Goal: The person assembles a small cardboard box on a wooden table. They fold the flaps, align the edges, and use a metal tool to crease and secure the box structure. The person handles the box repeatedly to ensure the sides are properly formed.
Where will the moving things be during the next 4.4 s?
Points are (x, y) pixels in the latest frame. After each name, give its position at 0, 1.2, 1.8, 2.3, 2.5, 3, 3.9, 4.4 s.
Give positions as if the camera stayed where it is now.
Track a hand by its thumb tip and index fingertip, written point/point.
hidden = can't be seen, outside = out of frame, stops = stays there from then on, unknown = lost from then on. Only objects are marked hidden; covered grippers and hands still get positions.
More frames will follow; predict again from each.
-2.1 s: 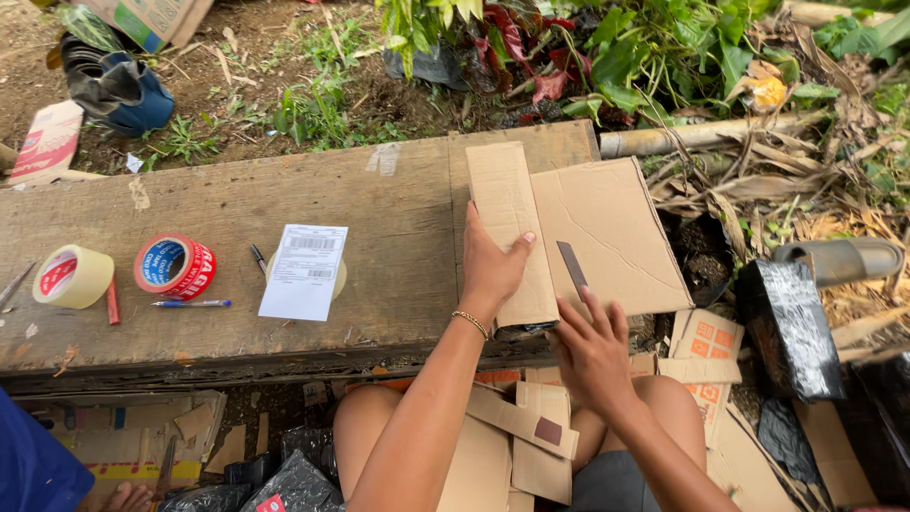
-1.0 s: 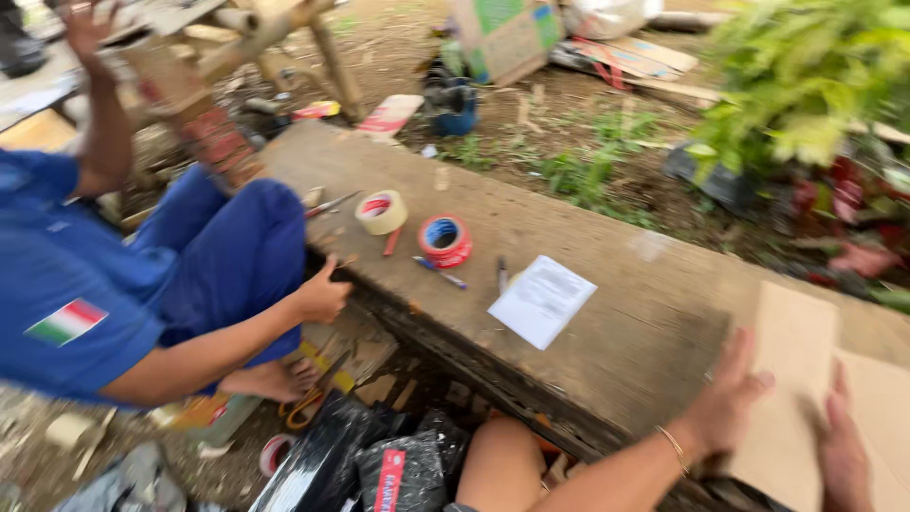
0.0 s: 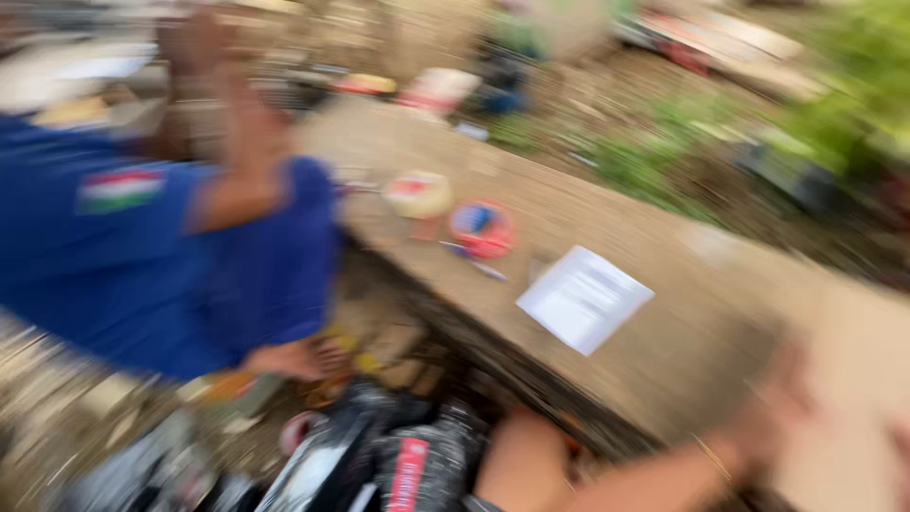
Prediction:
small folded cardboard box: (839, 405) (835, 436) (841, 440) (841, 438) (841, 436) (851, 430) (861, 428) (847, 423)
left hand: (832, 400)/(815, 340) (872, 364)/(856, 346) (881, 368)/(851, 347) (875, 367)/(850, 351) (874, 365)/(854, 352) (845, 443)/(808, 375) (826, 483)/(805, 398) (820, 441)/(793, 394)
right hand: (892, 391)/(900, 365) (899, 438)/outside outside (902, 417)/outside (869, 457)/(902, 428) (872, 451)/(904, 422) (869, 509)/(909, 456) (845, 507)/(901, 445)

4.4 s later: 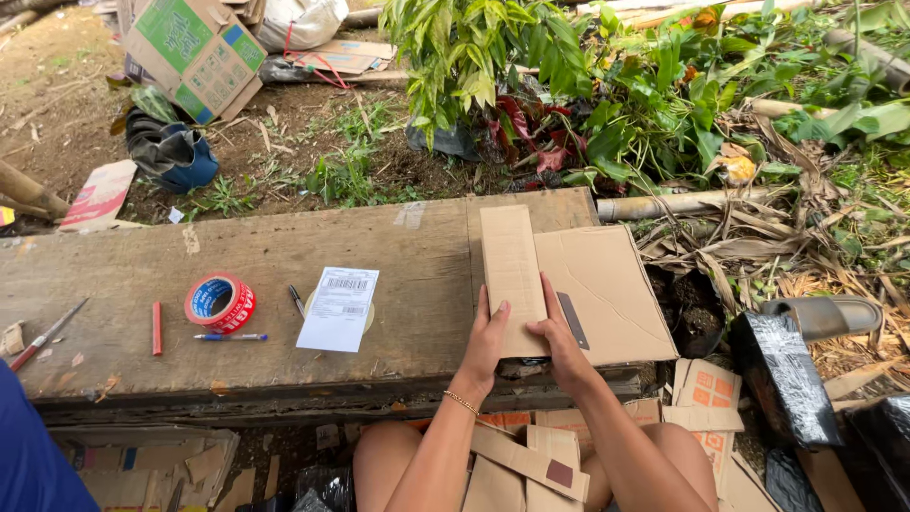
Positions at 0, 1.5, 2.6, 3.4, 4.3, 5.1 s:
left hand: (504, 302)/(489, 283) (497, 264)/(487, 257) (511, 279)/(513, 243) (521, 287)/(517, 249) (518, 292)/(514, 250) (519, 297)/(515, 253)
right hand: (534, 328)/(541, 275) (534, 255)/(524, 251) (518, 271)/(520, 234) (540, 279)/(523, 267) (538, 261)/(535, 247) (519, 238)/(546, 217)

